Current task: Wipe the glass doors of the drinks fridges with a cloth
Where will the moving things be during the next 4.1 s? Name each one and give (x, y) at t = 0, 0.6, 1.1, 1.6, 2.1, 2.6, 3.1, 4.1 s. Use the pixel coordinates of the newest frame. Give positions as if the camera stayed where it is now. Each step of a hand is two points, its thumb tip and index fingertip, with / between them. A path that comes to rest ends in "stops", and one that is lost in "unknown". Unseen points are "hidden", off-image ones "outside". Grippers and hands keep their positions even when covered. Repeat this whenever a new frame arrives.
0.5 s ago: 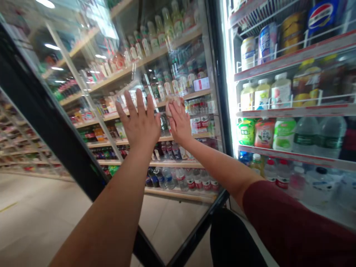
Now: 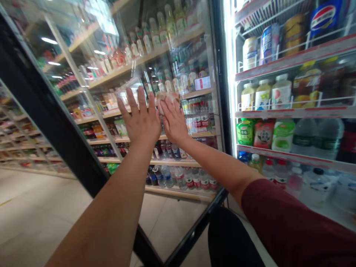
crumpled beige cloth: (168, 100) (172, 99) (190, 97) (193, 104) (183, 114) (177, 121) (175, 127) (173, 125)
right hand: (165, 115)/(162, 98) (169, 113)/(166, 100) (185, 106)/(186, 94) (187, 115)/(187, 103) (182, 128)/(178, 117) (176, 137)/(170, 125) (178, 141)/(170, 131) (176, 139)/(168, 128)

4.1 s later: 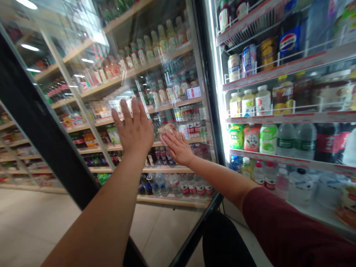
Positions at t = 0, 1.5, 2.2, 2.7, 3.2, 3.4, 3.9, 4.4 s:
crumpled beige cloth: (166, 132) (183, 122) (170, 116) (168, 125) (164, 161) (179, 156) (162, 181) (182, 184)
left hand: (152, 122)/(145, 100) (152, 119)/(144, 101) (152, 169)/(141, 153) (150, 173)/(132, 160) (151, 173)/(136, 159) (152, 172)/(138, 158) (151, 171)/(139, 157) (152, 171)/(144, 155)
right hand: (169, 146)/(161, 136) (177, 136)/(176, 125) (168, 132)/(165, 120) (161, 143)/(159, 130) (167, 175)/(158, 167) (178, 171)/(171, 162) (168, 191)/(158, 185) (180, 199)/(175, 186)

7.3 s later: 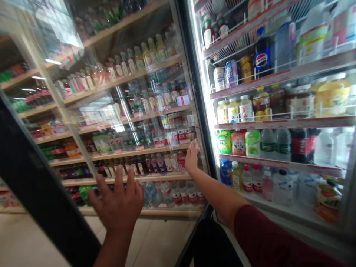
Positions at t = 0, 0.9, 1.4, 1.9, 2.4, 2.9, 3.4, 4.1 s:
crumpled beige cloth: (194, 148) (151, 150) (178, 140) (152, 160) (195, 147) (155, 163) (166, 112) (158, 97)
right hand: (188, 149)/(189, 142) (150, 166)/(144, 154) (173, 149)/(174, 138) (150, 176)/(144, 163) (190, 147)/(192, 139) (150, 182)/(146, 168) (161, 122)/(159, 111) (152, 110)/(149, 97)

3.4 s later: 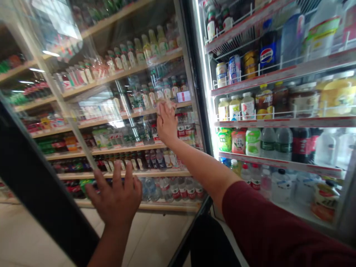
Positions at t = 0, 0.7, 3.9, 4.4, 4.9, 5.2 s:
crumpled beige cloth: (166, 108) (158, 92) (112, 110) (117, 122) (122, 133) (124, 141)
left hand: (137, 178)/(133, 161) (138, 177)/(128, 159) (128, 131)/(130, 105) unknown
right hand: (160, 118)/(159, 107) (152, 105)/(149, 92) (159, 142)/(162, 129) stops

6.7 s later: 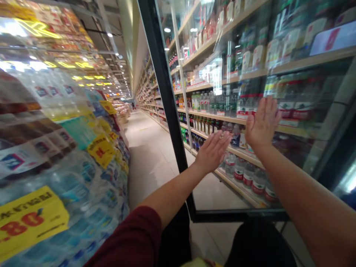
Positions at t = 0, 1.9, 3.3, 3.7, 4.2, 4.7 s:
crumpled beige cloth: (224, 139) hidden (326, 215) outside hidden hidden

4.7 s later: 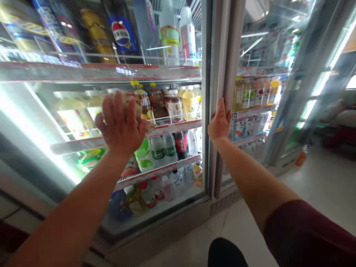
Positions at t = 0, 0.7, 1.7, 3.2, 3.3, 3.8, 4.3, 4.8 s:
crumpled beige cloth: (131, 110) (131, 117) (113, 61) (158, 91) (163, 110) (103, 81) (76, 120) (101, 148)
left hand: (149, 121)/(129, 99) (141, 131)/(129, 113) (133, 95)/(131, 69) (151, 105)/(164, 95) (152, 119)/(167, 117) (111, 115)/(117, 94) (89, 142)/(88, 120) (90, 162)/(105, 154)
right hand: (217, 117)/(218, 102) (185, 99)/(183, 79) (187, 101)/(185, 81) stops

